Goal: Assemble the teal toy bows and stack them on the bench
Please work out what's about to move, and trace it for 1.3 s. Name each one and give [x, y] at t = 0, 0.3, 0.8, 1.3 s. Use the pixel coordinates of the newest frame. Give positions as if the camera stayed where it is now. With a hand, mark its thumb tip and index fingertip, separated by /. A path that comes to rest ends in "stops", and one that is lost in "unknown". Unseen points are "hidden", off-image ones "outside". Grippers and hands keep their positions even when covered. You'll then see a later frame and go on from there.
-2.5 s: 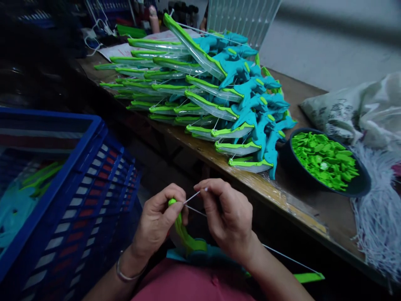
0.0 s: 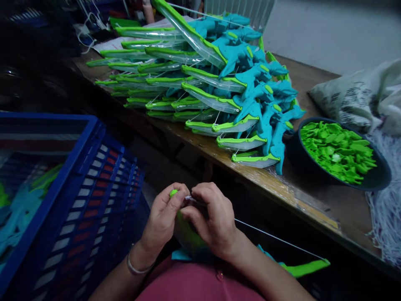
teal and green toy bow: [207, 256] [208, 257] [217, 261] [219, 271]
white bowstring: [257, 229] [261, 232] [205, 205] [219, 216]
left hand: [184, 190]/[187, 199] [185, 191]/[189, 198] [191, 191]/[191, 206] [202, 196]/[202, 212]
right hand: [189, 205]/[188, 198] [192, 200]/[186, 199] [218, 208]/[213, 215] [238, 221]/[231, 226]

